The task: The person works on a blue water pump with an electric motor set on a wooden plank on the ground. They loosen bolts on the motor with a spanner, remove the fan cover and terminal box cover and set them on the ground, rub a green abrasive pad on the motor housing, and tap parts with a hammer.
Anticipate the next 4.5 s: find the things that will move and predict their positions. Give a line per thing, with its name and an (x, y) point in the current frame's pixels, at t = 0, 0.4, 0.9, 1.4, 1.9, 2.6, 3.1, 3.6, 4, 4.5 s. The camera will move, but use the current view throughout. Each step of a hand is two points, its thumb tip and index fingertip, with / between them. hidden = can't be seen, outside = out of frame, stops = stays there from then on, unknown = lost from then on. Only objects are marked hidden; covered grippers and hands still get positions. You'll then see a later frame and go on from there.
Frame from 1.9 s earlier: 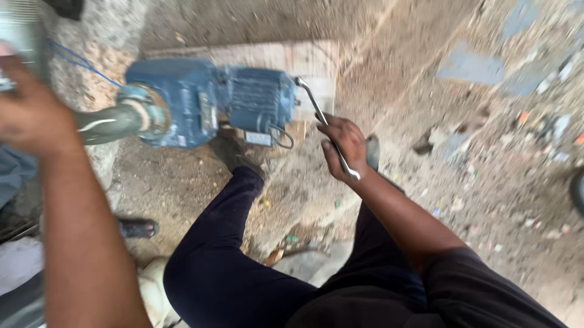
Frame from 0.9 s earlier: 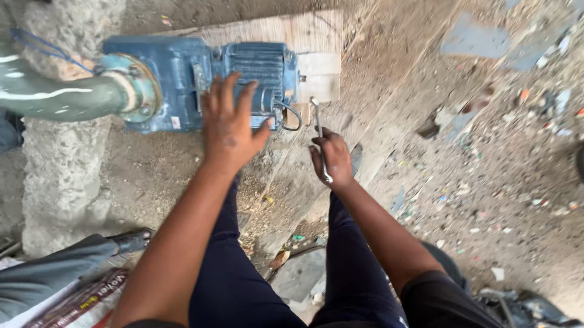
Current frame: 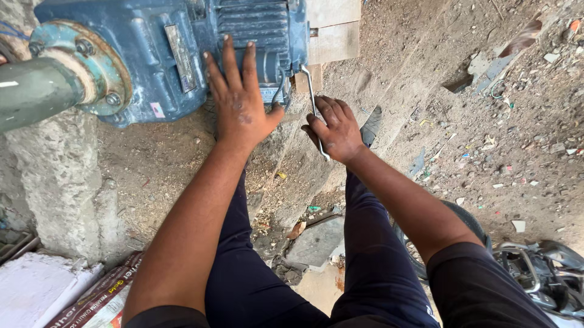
silver ring spanner: (316, 113) (315, 113) (307, 33) (322, 112) (318, 112) (330, 51) (323, 20) (334, 109) (325, 113) (324, 114)
left hand: (279, 108)/(245, 43) (284, 105)/(251, 44) (285, 105)/(253, 45) (287, 102)/(256, 43) (289, 101)/(255, 41) (293, 106)/(259, 43) (295, 107)/(261, 45) stops
right hand: (305, 129)/(311, 119) (301, 133)/(314, 123) (303, 14)/(320, 40) (308, 127)/(314, 114) (306, 123)/(317, 118) (303, 42)/(325, 67) outside/(332, 17) (321, 113)/(329, 108) (307, 131)/(317, 119) (306, 132)/(318, 120)

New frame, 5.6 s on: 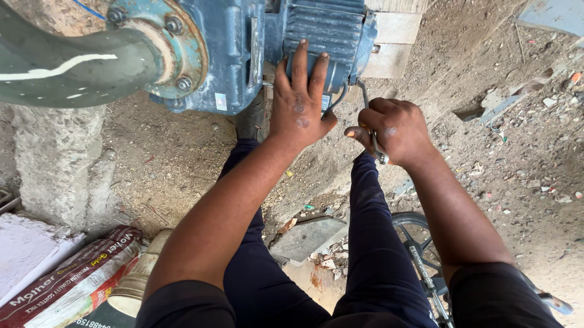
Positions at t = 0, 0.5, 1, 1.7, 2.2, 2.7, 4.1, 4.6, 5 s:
silver ring spanner: (370, 121) (377, 109) (390, 69) (383, 71) (395, 53) (361, 130) (338, 87) (336, 78) (341, 88)
left hand: (333, 117)/(322, 54) (335, 117)/(321, 53) (355, 81)/(323, 9) (355, 79)/(329, 10) (348, 79)/(330, 14) (333, 79)/(311, 12) (307, 42)/outside (317, 34)/outside (325, 36)/outside
right hand: (348, 134)/(367, 127) (351, 114)/(370, 113) (369, 84)/(386, 79) (360, 83)/(382, 76) (371, 52)/(394, 61) (346, 137)/(354, 127) (336, 94)/(344, 76) (332, 87)/(343, 68) (337, 93)/(348, 72)

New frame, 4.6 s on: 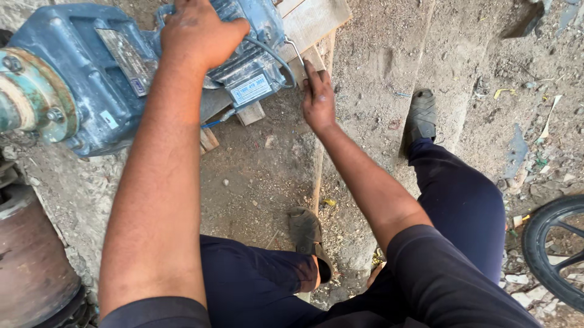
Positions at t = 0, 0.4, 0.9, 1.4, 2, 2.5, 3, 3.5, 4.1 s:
silver ring spanner: (304, 66) (308, 68) (309, 70) (302, 70) (308, 84) outside outside (309, 8) (295, 1)
left hand: (241, 29)/outside (251, 26)/outside (260, 27)/outside (256, 49)/(203, 4) (253, 79)/(207, 33) (263, 73)/(214, 27) (287, 57)/(233, 16) (276, 66)/(228, 28) (277, 70)/(231, 30)
right hand: (306, 76)/(303, 51) (307, 75)/(303, 48) (311, 80)/(310, 53) (306, 92)/(300, 53) (297, 72)/(306, 72) (332, 11)/outside outside (306, 11)/(298, 3) (283, 14)/(290, 6)

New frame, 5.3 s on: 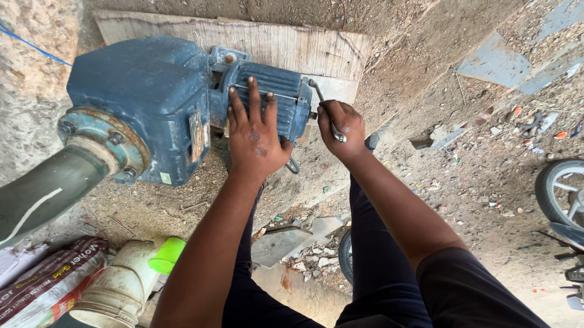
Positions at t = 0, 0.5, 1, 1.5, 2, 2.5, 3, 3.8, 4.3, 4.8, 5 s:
silver ring spanner: (327, 111) (336, 58) (359, 74) (324, 112) (321, 114) (333, 41) (334, 109) (322, 113) (319, 117) (334, 39) (371, 51)
right hand: (320, 111)/(322, 111) (323, 30)/(325, 57) (353, 59)/(345, 69) (320, 118)/(318, 112) (313, 121)/(315, 114) outside/(321, 40) (330, 107)/(329, 110) (313, 119)/(317, 118) (308, 134)/(314, 121) (322, 2)/(325, 35) (363, 30)/(354, 49)

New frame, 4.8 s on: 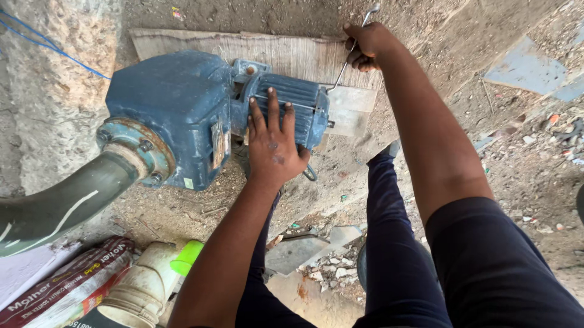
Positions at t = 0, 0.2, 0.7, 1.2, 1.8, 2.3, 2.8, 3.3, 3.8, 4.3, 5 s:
silver ring spanner: (352, 49) (390, 60) (341, 127) (335, 122) (383, 67) (338, 124) (356, 49) (355, 115) (338, 122) (344, 95) (351, 116)
right hand: (341, 13)/(344, 45) (382, 39)/(373, 58) (336, 135)/(337, 132) (324, 125)/(330, 126) (375, 44)/(367, 64) (334, 128)/(335, 126) (345, 18)/(341, 50) (350, 112)/(349, 115) (328, 132)/(332, 131) (330, 78)/(332, 90) (343, 115)/(346, 118)

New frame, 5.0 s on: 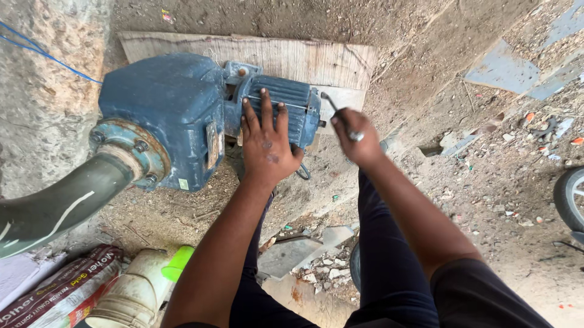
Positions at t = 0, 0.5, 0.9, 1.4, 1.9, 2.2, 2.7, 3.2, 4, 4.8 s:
silver ring spanner: (341, 116) (331, 118) (324, 111) (335, 47) (341, 114) (329, 120) (326, 107) (339, 50) (332, 119) (324, 121)
right hand: (333, 115)/(336, 118) (322, 125)/(327, 124) (311, 117)/(319, 114) (322, 15)/(326, 41) (338, 114)/(340, 116) (327, 129)/(329, 127) (317, 103)/(323, 106) (331, 20)/(331, 43) (329, 118)/(330, 120) (316, 121)/(324, 123)

